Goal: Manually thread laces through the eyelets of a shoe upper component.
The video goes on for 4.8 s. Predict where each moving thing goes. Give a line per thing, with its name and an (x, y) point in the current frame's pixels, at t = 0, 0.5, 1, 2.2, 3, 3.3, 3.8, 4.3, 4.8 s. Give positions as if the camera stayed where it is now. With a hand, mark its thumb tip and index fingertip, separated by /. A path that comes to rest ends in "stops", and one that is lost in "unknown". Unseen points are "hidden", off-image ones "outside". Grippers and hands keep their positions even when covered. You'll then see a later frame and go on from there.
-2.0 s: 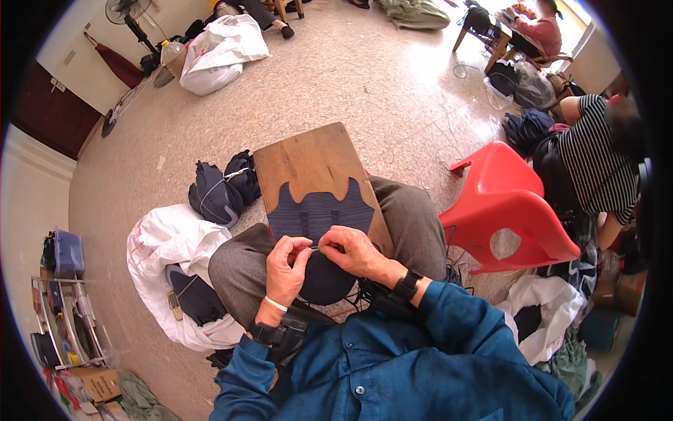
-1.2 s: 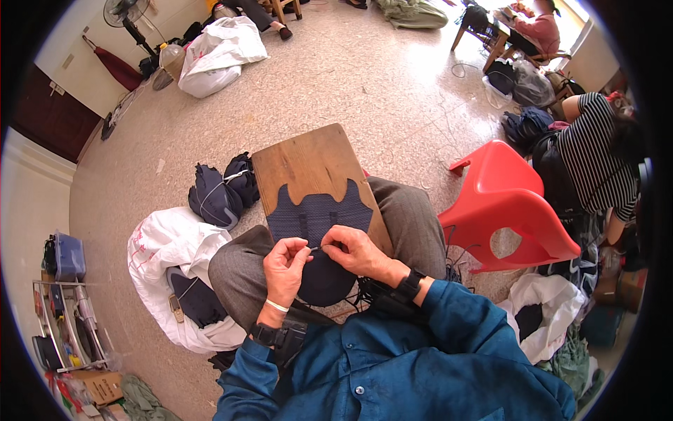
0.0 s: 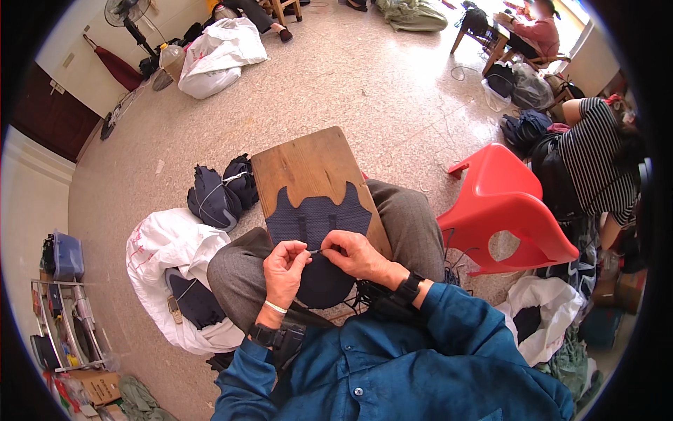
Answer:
black shoelace: (316, 252) (314, 252) (313, 250) (311, 249) (311, 251) (310, 251) (312, 252) (312, 250) (331, 247)
right hand: (325, 253)/(327, 249) (325, 254)/(325, 250) (330, 245)/(328, 243) (324, 252)/(322, 244) (321, 250)/(321, 246) (317, 249)/(320, 247) (322, 250)/(324, 246) (320, 249)/(323, 245) (363, 240)/(366, 236)

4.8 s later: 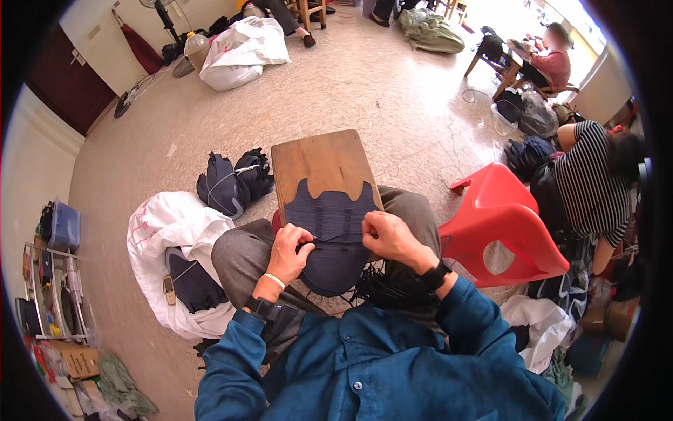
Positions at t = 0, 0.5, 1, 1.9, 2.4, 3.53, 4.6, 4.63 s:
black shoelace: (339, 238) (337, 233) (318, 230) (332, 225) (337, 219) (336, 223) stops
left hand: (312, 245)/(308, 241) (332, 234)/(332, 229) (305, 213)/(307, 213) (325, 215)/(327, 215) (337, 220)/(335, 221) (336, 210)/(336, 210) (342, 271)/(342, 258) (342, 271)/(342, 257)
right hand: (369, 234)/(373, 231) (345, 236)/(346, 230) (335, 245)/(337, 239) (339, 226)/(337, 225) (340, 223)/(340, 222) (340, 225)/(339, 226) (341, 219)/(341, 225) (340, 219)/(340, 225)

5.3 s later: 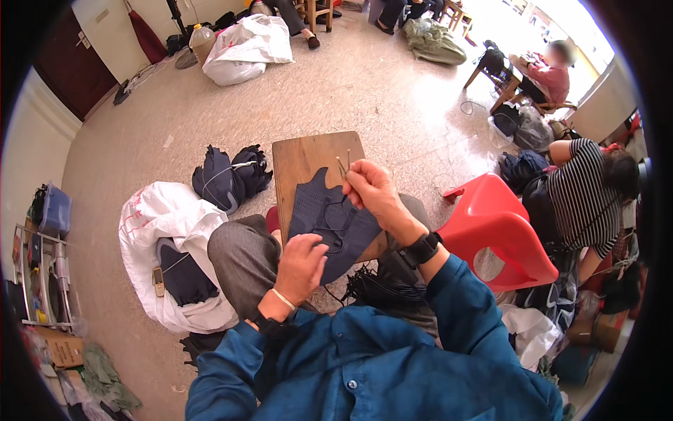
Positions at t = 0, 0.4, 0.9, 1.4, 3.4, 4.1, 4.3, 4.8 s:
black shoelace: (340, 207) (350, 202) (347, 191) (347, 197) (354, 192) (351, 194) (349, 195) (338, 204)
left hand: (326, 262)/(326, 249) (321, 260)/(322, 251) (345, 200)/(348, 187) (343, 206)/(346, 213) (332, 275)/(331, 239) (331, 253)/(323, 221) (327, 219)/(330, 204) (340, 202)/(344, 205)
right hand: (344, 174)/(343, 179) (367, 160)/(361, 165) (352, 174)/(348, 177) (347, 201)/(339, 198) (357, 158)/(348, 165) (358, 160)/(350, 166) (354, 162)/(346, 167) (344, 222)/(336, 212)

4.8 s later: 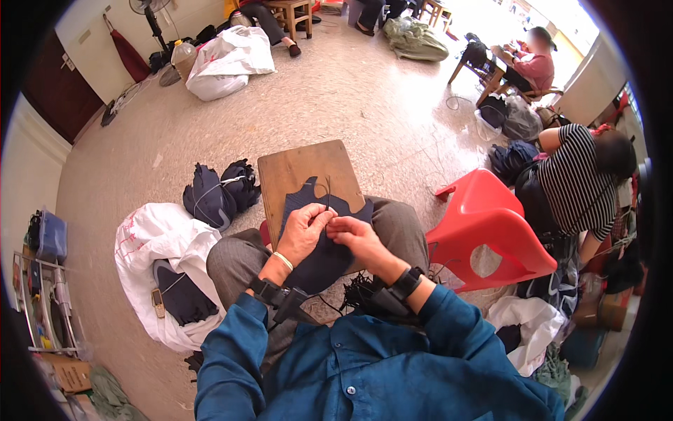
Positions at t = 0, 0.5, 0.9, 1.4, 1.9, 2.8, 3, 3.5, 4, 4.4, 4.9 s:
black shoelace: (328, 215) (320, 206) (324, 200) (324, 198) (324, 200) (328, 198) (328, 199) (328, 199) (341, 220) (335, 233) (339, 224)
left hand: (330, 213)/(334, 216) (329, 185)/(335, 188) (337, 174)/(341, 177) (339, 172)/(342, 170) (340, 173)/(342, 166) (336, 171)/(338, 164) (334, 171)/(337, 165) (334, 171)/(340, 168) (317, 182)/(322, 174) (303, 250)/(303, 244) (307, 253)/(305, 242)
right hand: (336, 232)/(327, 223) (326, 241)/(319, 231) (326, 241)/(319, 231) (326, 240)/(319, 231) (324, 241)/(318, 234) (322, 239)/(318, 240) (321, 240)/(317, 239) (322, 239)/(318, 241) (327, 239)/(325, 240) (335, 243)/(336, 240) (313, 247)/(316, 244)

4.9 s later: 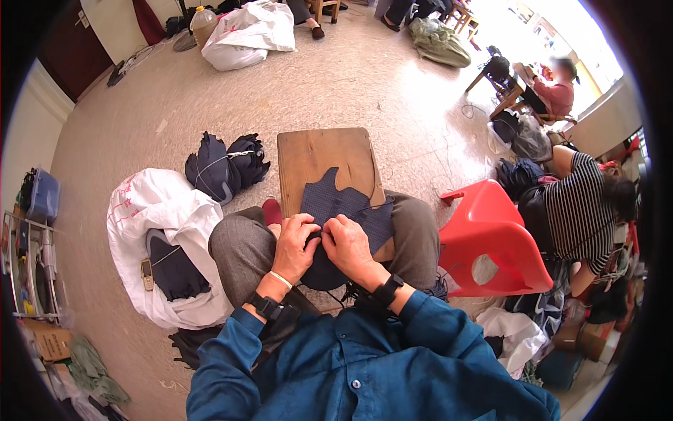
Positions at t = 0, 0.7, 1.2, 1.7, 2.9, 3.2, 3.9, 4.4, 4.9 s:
black shoelace: (354, 214) (351, 216) (354, 216) (354, 219) (353, 216) (353, 215) (347, 213) (346, 198) (363, 202)
left hand: (317, 239)/(317, 227) (318, 239)/(319, 227) (319, 240)/(321, 228) (321, 239)/(321, 231) (334, 251)/(326, 223) (343, 230)/(335, 227) (335, 209)/(340, 209) (352, 172)/(356, 177) (365, 173)/(368, 167)
right hand: (325, 234)/(328, 231) (327, 239)/(331, 238) (330, 240)/(332, 237) (346, 240)/(350, 237) (360, 234)/(354, 230) (363, 232)/(355, 227) (357, 234)/(351, 228) stops

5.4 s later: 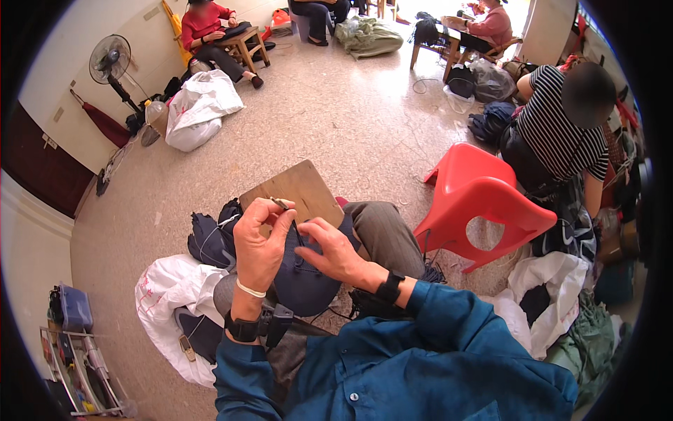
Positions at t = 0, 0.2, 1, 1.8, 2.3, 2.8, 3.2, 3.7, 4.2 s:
navy knit shoe upper: (311, 260) (311, 260) (320, 248) (319, 249) (318, 249) (317, 250) stops
black shoelace: (296, 230) (296, 219) (296, 234) (300, 236) (299, 237) (295, 234) (314, 229) (320, 255) (321, 259)
left hand: (293, 212)/(290, 208) (293, 214)/(284, 200) (333, 269)/(289, 246) unknown
right hand: (298, 247)/(300, 233) (294, 229)/(298, 228) (295, 200)/(282, 207) (304, 196)/(289, 201) (307, 195)/(293, 199) (294, 198)/(281, 202) (317, 202)/(304, 201) (323, 245)/(326, 251) (326, 250)/(331, 251)

